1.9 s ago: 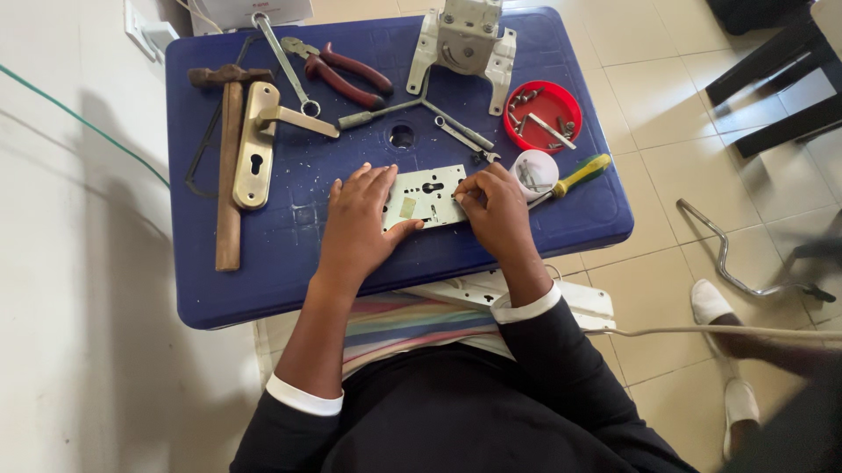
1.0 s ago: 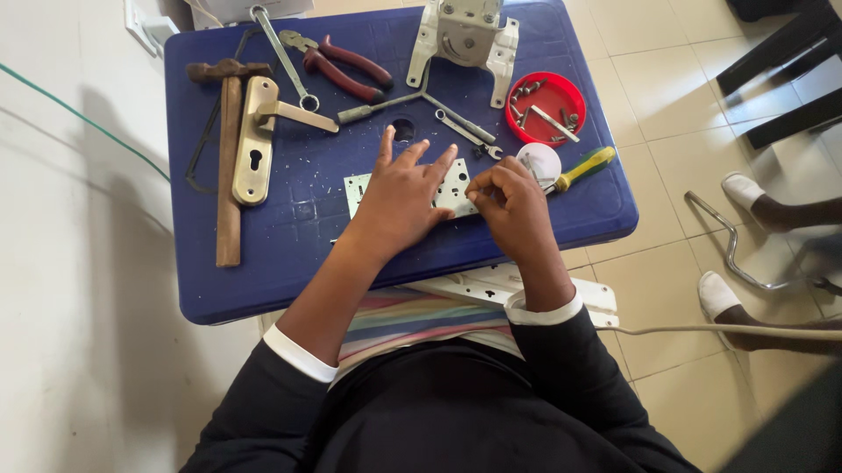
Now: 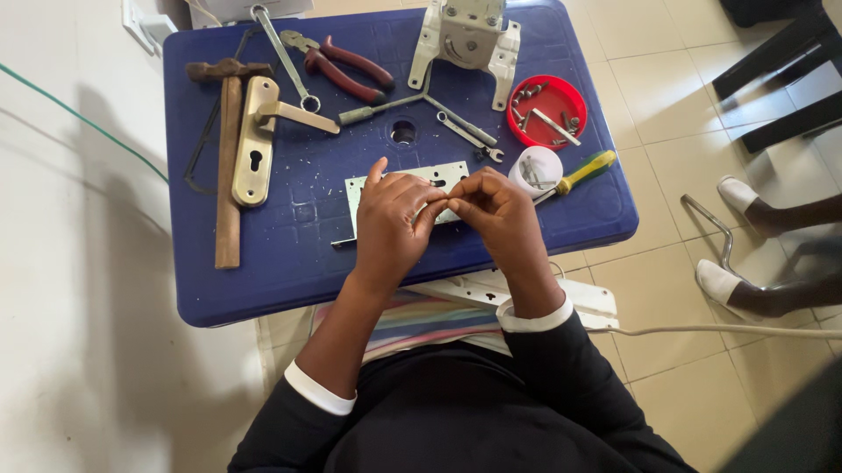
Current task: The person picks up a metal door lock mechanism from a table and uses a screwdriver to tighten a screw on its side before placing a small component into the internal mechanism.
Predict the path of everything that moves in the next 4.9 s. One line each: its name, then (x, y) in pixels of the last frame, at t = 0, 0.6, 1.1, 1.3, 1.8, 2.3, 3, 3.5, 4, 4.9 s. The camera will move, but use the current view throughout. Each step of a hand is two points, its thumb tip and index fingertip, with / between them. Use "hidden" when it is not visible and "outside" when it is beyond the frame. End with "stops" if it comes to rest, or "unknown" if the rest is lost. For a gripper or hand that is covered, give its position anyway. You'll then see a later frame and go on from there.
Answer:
left hand: (448, 201)/(441, 195) (435, 206)/(433, 193) (428, 199)/(423, 190) (417, 197)/(414, 188) (392, 187)/(388, 180) (398, 191)/(396, 184) (410, 206)/(400, 181) (412, 224)/(404, 183) (419, 235)/(405, 180) (420, 235)/(403, 178)

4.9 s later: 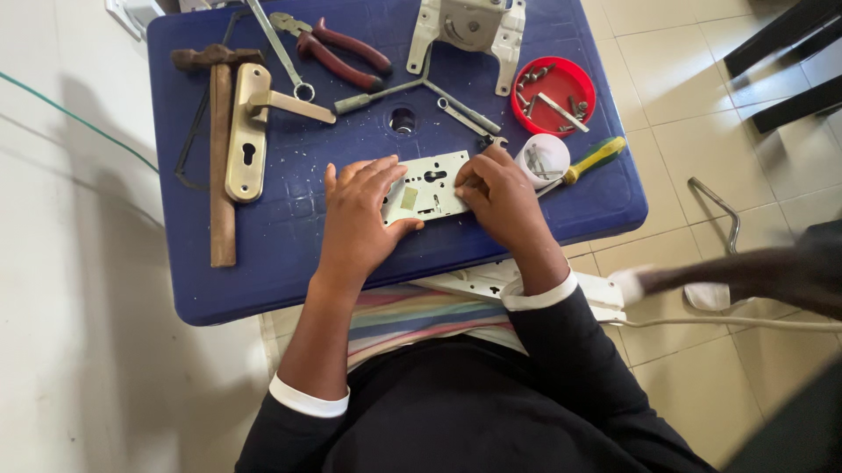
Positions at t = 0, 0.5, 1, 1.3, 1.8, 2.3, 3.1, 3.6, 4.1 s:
brass lock cylinder: hidden hidden (613, 183) (613, 183) (613, 183) (606, 184) (553, 181) (470, 198) (457, 198)
left hand: (423, 227)/(404, 167) (422, 227)/(403, 169) (423, 227)/(403, 170) (422, 228)/(403, 173) (422, 226)/(405, 170) (420, 225)/(403, 169) (420, 233)/(399, 161) (416, 227)/(376, 159) (397, 217)/(384, 161)
right hand: (460, 191)/(464, 183) (458, 191)/(464, 184) (459, 195)/(466, 177) (500, 186)/(512, 175) (618, 182)/(633, 159) (594, 193)/(609, 171) (549, 197)/(553, 153) (467, 210)/(461, 177) (461, 216)/(456, 176)

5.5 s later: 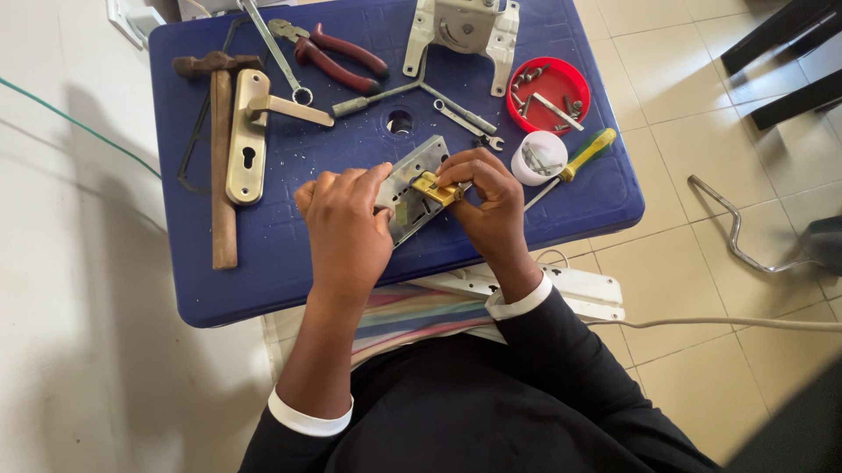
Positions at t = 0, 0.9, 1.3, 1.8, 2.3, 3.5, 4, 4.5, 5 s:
brass lock cylinder: (435, 189) (437, 192) (454, 179) (448, 187) (423, 185) (437, 192) (434, 188) (429, 180) (427, 175)
left hand: (391, 213)/(389, 167) (389, 211)/(389, 166) (389, 211)/(389, 165) (390, 212)/(388, 166) (389, 212)/(389, 165) (393, 210)/(397, 167) (395, 207)/(395, 172) (402, 214)/(404, 178) (403, 203)/(403, 166)
right hand: (441, 197)/(442, 183) (444, 197)/(442, 187) (452, 186)/(460, 171) (445, 193)/(457, 169) (442, 189)/(443, 193) (440, 222)/(456, 191) (438, 218)/(452, 193) (433, 214)/(451, 190) (432, 205)/(455, 183)

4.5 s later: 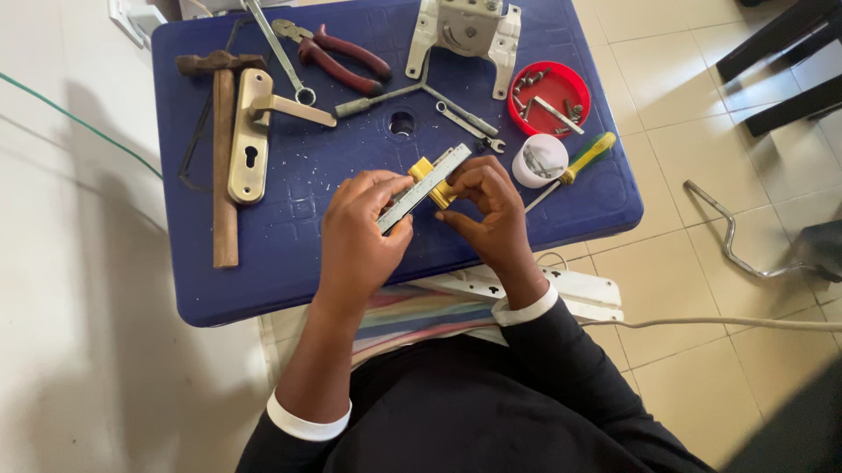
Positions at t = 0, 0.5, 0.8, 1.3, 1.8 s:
silver mortise lock body: (417, 196) (412, 183) (410, 180) stops
left hand: (405, 216)/(408, 180) (407, 205)/(407, 168) stops

